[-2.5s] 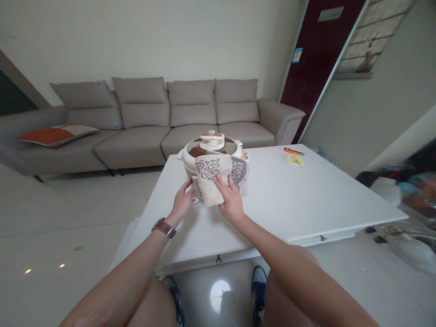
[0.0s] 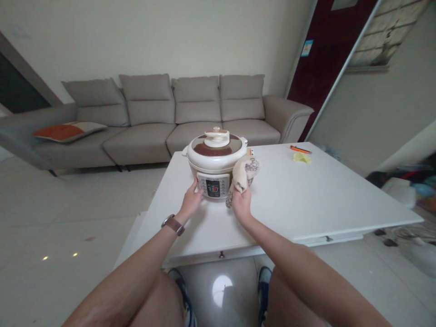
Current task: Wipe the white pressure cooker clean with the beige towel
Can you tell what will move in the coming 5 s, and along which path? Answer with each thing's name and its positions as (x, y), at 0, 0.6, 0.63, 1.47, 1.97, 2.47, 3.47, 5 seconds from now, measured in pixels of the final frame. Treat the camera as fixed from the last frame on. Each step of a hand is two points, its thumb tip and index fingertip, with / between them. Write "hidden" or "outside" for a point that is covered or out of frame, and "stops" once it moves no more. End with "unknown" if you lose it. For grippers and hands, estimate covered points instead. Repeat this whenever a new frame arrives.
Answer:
beige patterned towel: (243, 174) (240, 156) (239, 156) (216, 183) (219, 183) (241, 154) (214, 163) (213, 171)
right hand: (235, 186)/(238, 172) (235, 179)/(234, 161) (234, 180)/(233, 161) (221, 202)/(210, 199) (225, 197)/(217, 196) (244, 172)/(239, 156) (214, 179)/(204, 173) (220, 190)/(209, 187)

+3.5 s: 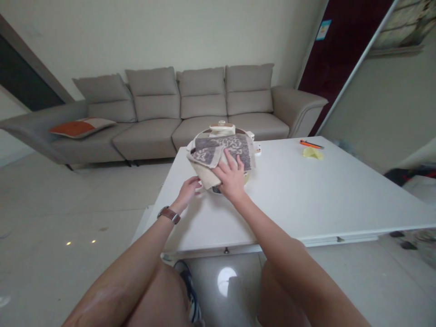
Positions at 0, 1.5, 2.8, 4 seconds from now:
beige patterned towel: (219, 158) (219, 167) (206, 186) (232, 168)
right hand: (219, 175)/(209, 169) (225, 187)/(214, 183) (205, 198)/(200, 193) (241, 180)/(236, 171)

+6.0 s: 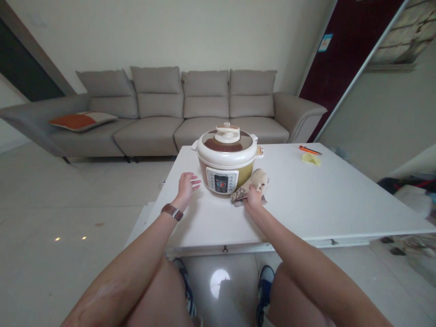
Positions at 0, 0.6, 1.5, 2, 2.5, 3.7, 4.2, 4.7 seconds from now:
beige patterned towel: (248, 183) (249, 180) (273, 179) (280, 194) stops
left hand: (191, 175)/(192, 174) (197, 175)/(197, 175) (199, 177)/(198, 176) (202, 180)/(201, 177) unknown

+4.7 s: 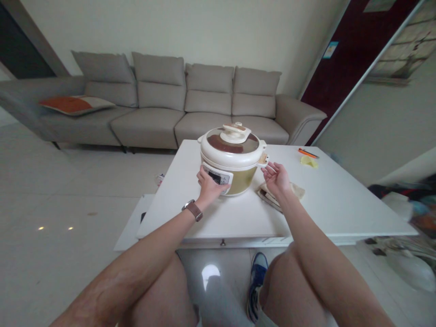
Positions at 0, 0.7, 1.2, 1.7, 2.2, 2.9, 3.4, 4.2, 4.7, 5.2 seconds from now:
white pressure cooker: (232, 160) (232, 159) (233, 159) (238, 158) (239, 158) (235, 157) (238, 156) stops
left hand: (229, 186)/(204, 164) (232, 184)/(204, 163) (231, 184)/(205, 162) (221, 177)/(206, 154) (219, 176)/(207, 158) (209, 167)/(203, 159) (208, 167)/(203, 159) (208, 165)/(206, 158) (206, 163)/(204, 159) (200, 172)/(200, 167)
right hand: (273, 164)/(271, 163) (268, 153)/(265, 158) (267, 153)/(268, 161) (267, 162)/(265, 170) (265, 159)/(266, 170) (251, 163)/(252, 172) (246, 159)/(251, 172) (246, 161)/(252, 174) (245, 165)/(244, 185) (303, 186)/(306, 186)

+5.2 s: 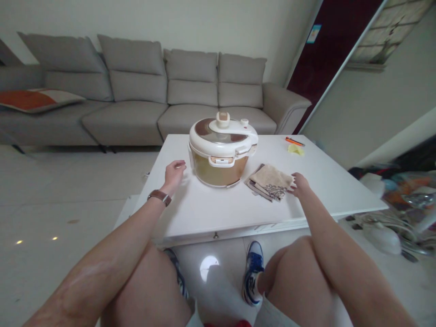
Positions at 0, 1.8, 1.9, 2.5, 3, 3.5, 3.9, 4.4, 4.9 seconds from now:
beige patterned towel: (270, 183) (224, 191) (217, 191) (160, 141) (185, 145) (217, 145) (203, 140) (189, 152) (194, 175)
left hand: (186, 167)/(186, 162) (192, 172)/(215, 177) (193, 175)/(208, 175) (164, 146)/(173, 139) (189, 145)/(187, 142) (233, 161)/(233, 146) (205, 152)/(199, 137) (193, 160)/(194, 160) (191, 167)/(198, 168)

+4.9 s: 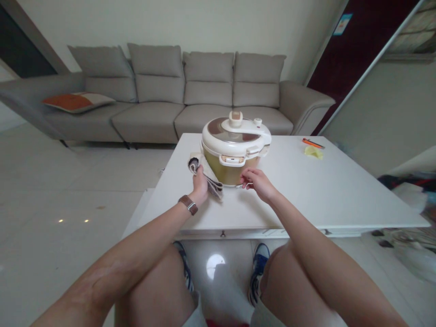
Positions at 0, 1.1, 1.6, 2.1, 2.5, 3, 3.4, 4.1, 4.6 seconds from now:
beige patterned towel: (204, 173) (213, 177) (213, 169) (224, 178) (207, 167) (230, 180) (216, 172) (212, 167) (209, 143)
left hand: (202, 165)/(208, 166) (213, 171)/(216, 171) (214, 164)/(217, 165) (223, 170)/(226, 170) (203, 158)/(208, 158) (226, 170)/(230, 169) (205, 159)/(214, 157) (199, 156)/(209, 152) (215, 158)/(214, 154)
right hand: (242, 175)/(242, 178) (240, 164)/(238, 170) (237, 155)/(238, 163) (250, 155)/(249, 164) (254, 158)/(253, 166) (256, 155)/(255, 163) (258, 156)/(257, 163) (261, 156)/(259, 162) (257, 157)/(255, 164)

